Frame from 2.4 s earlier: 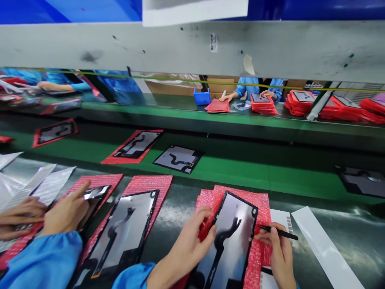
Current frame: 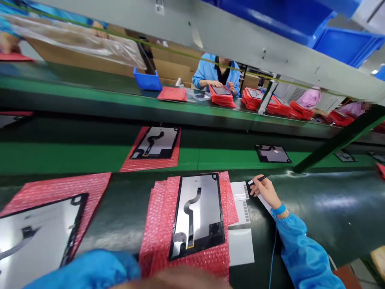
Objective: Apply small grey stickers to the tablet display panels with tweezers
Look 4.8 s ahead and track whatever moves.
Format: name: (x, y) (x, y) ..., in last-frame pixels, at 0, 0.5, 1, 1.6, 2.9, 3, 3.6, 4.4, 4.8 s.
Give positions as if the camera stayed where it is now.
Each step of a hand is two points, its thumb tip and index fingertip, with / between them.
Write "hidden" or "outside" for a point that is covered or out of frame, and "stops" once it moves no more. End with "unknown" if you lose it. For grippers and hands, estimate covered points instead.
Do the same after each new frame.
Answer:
black tweezers: (260, 179) (255, 179) (257, 177) (256, 178) (243, 178) (239, 177) (232, 184) (231, 184) (244, 181)
right hand: (254, 178)/(254, 181) (250, 177)/(251, 180) (251, 176)/(252, 181) (250, 176)/(252, 181) (239, 175)/(240, 179) (234, 177)/(236, 181) (226, 182)/(228, 188) (226, 182)/(226, 188) (239, 179)/(239, 183)

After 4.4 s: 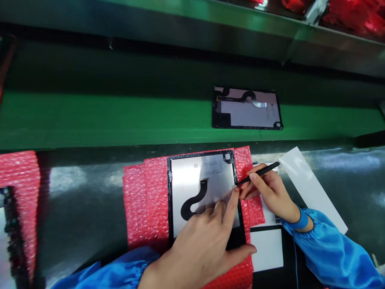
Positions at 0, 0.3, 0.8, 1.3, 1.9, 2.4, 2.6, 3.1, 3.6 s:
black tweezers: (259, 173) (284, 174) (308, 181) (306, 185) (314, 204) (302, 194) (305, 196) (311, 243) (292, 236)
tablet display panel with flex cable: (247, 108) (247, 108) (235, 110) (227, 111) (196, 112) stops
white sheet of pale grey stickers: (266, 250) (266, 250) (266, 250) (266, 250) (266, 250) (266, 250) (266, 250) (266, 250) (268, 235)
left hand: (249, 247)/(236, 191) (242, 227)/(235, 187) unknown
right hand: (251, 172)/(249, 175) (279, 173)/(272, 173) (305, 178)/(292, 176) (303, 186)/(291, 183) (306, 203)/(296, 199) (295, 194)/(287, 189) (296, 197)/(290, 193) (296, 244)/(291, 233) (279, 242)/(280, 230)

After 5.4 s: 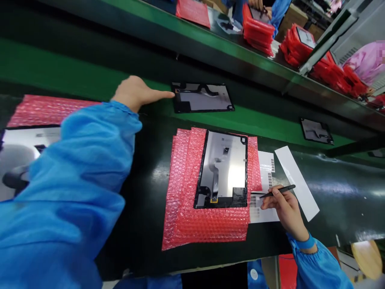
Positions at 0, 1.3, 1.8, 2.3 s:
black tweezers: (278, 191) (227, 143) stops
right hand: (274, 188)/(270, 193) (217, 141)/(218, 148) (215, 140)/(217, 148) (218, 136)/(219, 145)

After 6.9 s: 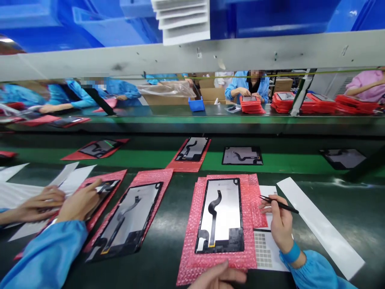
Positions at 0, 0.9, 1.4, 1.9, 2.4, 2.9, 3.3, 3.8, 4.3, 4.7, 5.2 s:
black tweezers: (280, 204) (280, 204) (284, 204) (286, 200) (290, 198) (288, 185) (288, 184) (277, 181) (250, 189) stops
tablet display panel with flex cable: (242, 155) (230, 149) (205, 174) (170, 211) stops
left hand: (229, 254)/(239, 277) (214, 139)/(213, 140) unknown
right hand: (274, 201)/(270, 197) (273, 202)/(270, 198) (276, 201)/(274, 199) (279, 197)/(277, 198) (281, 193)/(283, 199) (279, 181)/(281, 189) (279, 181)/(281, 188) (271, 179)/(273, 185) (244, 188)/(246, 194) stops

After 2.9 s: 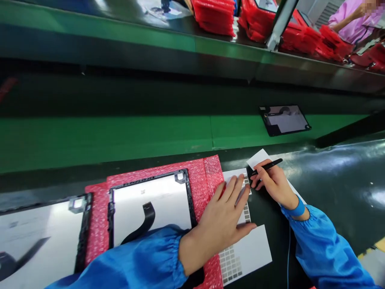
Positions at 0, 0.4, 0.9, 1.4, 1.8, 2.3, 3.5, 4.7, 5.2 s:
black tweezers: (266, 167) (266, 165) (254, 171) (211, 188) (209, 188) (210, 187) (262, 244) (111, 225) (131, 205)
left hand: (257, 224)/(248, 187) (259, 224)/(249, 187) (246, 260)/(234, 220) (196, 244)/(196, 213) (195, 242)/(194, 211) (198, 239)/(193, 209) outside/(236, 270) outside/(128, 262) (116, 270)/(128, 247)
right hand: (256, 165)/(255, 170) (255, 164)/(255, 169) (246, 169)/(246, 174) (199, 189)/(204, 192) (199, 190)/(203, 193) (200, 188)/(204, 191) (250, 249)/(249, 254) (113, 216)/(116, 219) (115, 208)/(132, 210)

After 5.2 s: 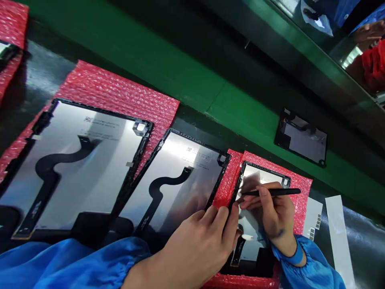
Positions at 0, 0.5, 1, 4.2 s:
black tweezers: (271, 192) (269, 189) (267, 188) (342, 257)
tablet display panel with flex cable: (259, 221) (259, 221) (259, 221) (273, 211)
pink bubble wrap sleeve: (263, 225) (263, 225) (263, 225) (277, 219)
left hand: (231, 228)/(236, 214) (225, 223)/(235, 206) (227, 213)/(235, 193) (259, 217)/(242, 193)
right hand: (262, 187)/(257, 191) (256, 185)/(253, 188) (254, 185)/(252, 186) (340, 251)/(329, 235)

